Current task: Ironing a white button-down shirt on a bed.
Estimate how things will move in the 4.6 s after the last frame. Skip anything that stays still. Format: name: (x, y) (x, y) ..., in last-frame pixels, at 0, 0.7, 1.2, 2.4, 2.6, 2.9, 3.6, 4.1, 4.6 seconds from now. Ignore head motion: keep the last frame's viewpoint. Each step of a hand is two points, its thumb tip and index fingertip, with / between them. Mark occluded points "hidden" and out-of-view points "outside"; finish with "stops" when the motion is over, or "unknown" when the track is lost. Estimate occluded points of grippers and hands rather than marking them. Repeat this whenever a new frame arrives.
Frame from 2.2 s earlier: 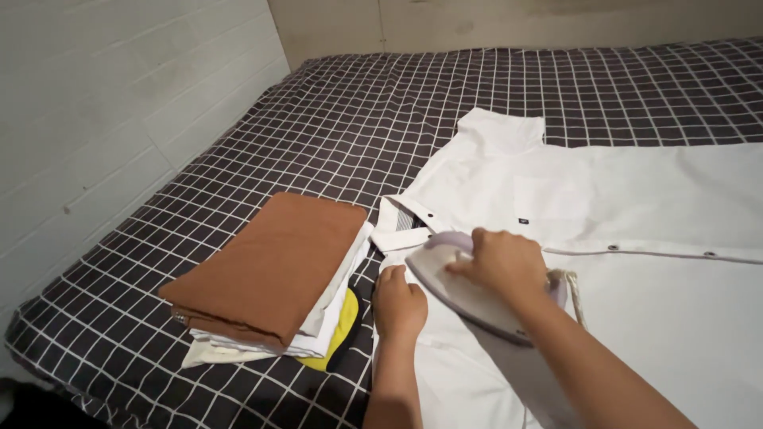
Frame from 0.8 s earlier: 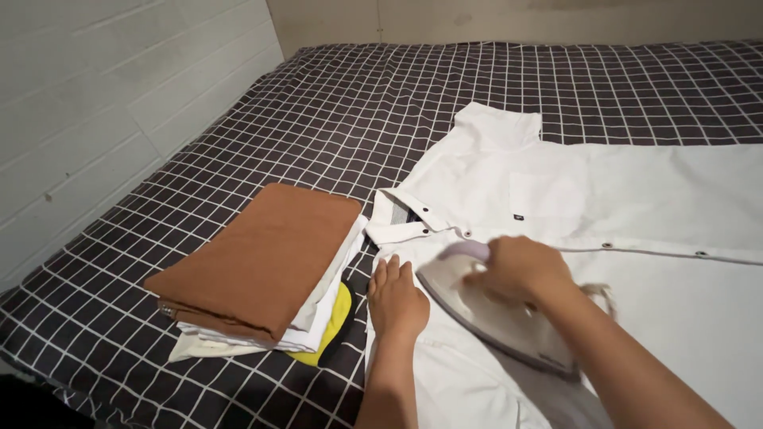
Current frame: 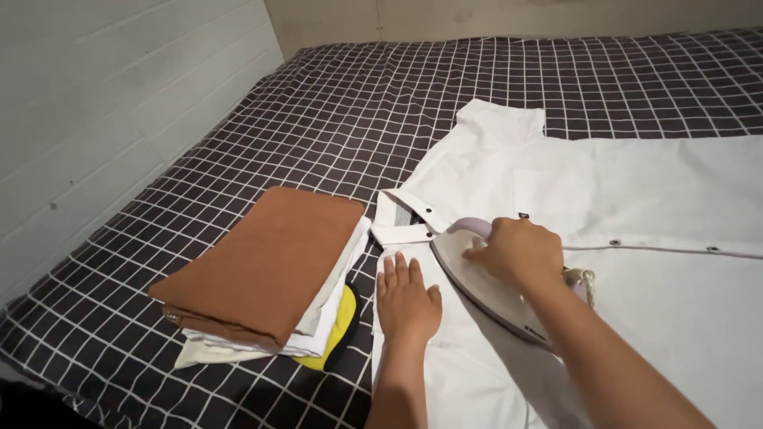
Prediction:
white and lilac clothes iron: (503, 284) (528, 302) (520, 298) (519, 314) (509, 299) (487, 272) (506, 300) (492, 279) (500, 304)
right hand: (464, 257)/(499, 247) (481, 273)/(521, 258) (484, 268)/(516, 263) (491, 301)/(517, 293) (471, 288)/(504, 276) (448, 252)/(480, 242) (462, 289)/(497, 274) (460, 260)/(486, 250) (461, 292)/(492, 280)

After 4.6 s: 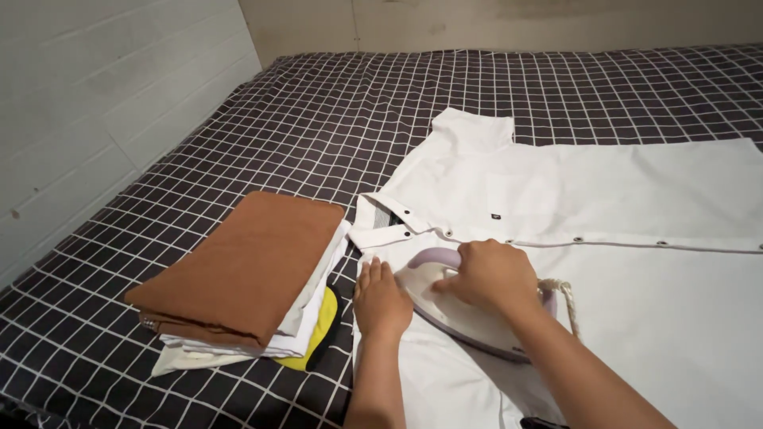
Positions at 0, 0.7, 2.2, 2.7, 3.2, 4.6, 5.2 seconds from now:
white and lilac clothes iron: (476, 305) (467, 307) (479, 306) (467, 286) (492, 326) (462, 278) (480, 317)
right hand: (437, 295)/(467, 281) (435, 292)/(466, 285) (434, 293)/(472, 275) (431, 266)/(464, 260) (452, 314)/(487, 299) (424, 260)/(459, 248) (440, 296)/(474, 284)

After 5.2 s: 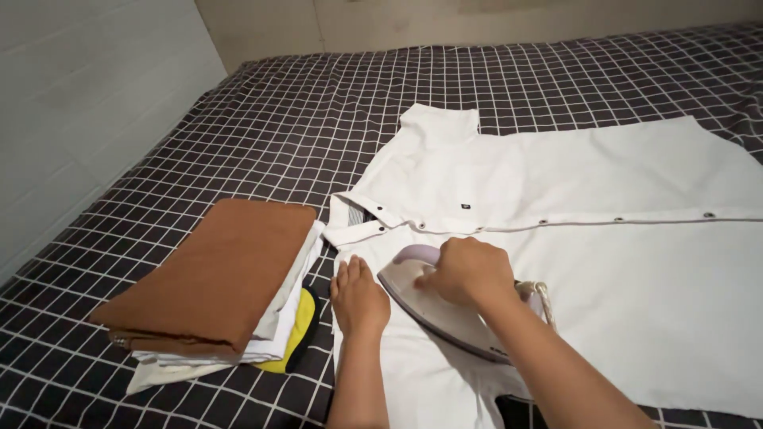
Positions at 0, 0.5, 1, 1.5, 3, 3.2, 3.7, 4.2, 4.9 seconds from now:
white and lilac clothes iron: (457, 303) (428, 268) (454, 300) (441, 278) (441, 278) (454, 301) (430, 272) (434, 288) (423, 271)
right hand: (417, 286)/(449, 271) (392, 255)/(426, 243) (413, 283)/(448, 270) (399, 265)/(435, 251) (403, 264)/(435, 252) (416, 288)/(451, 287) (389, 259)/(422, 242) (404, 276)/(429, 269) (390, 260)/(417, 245)

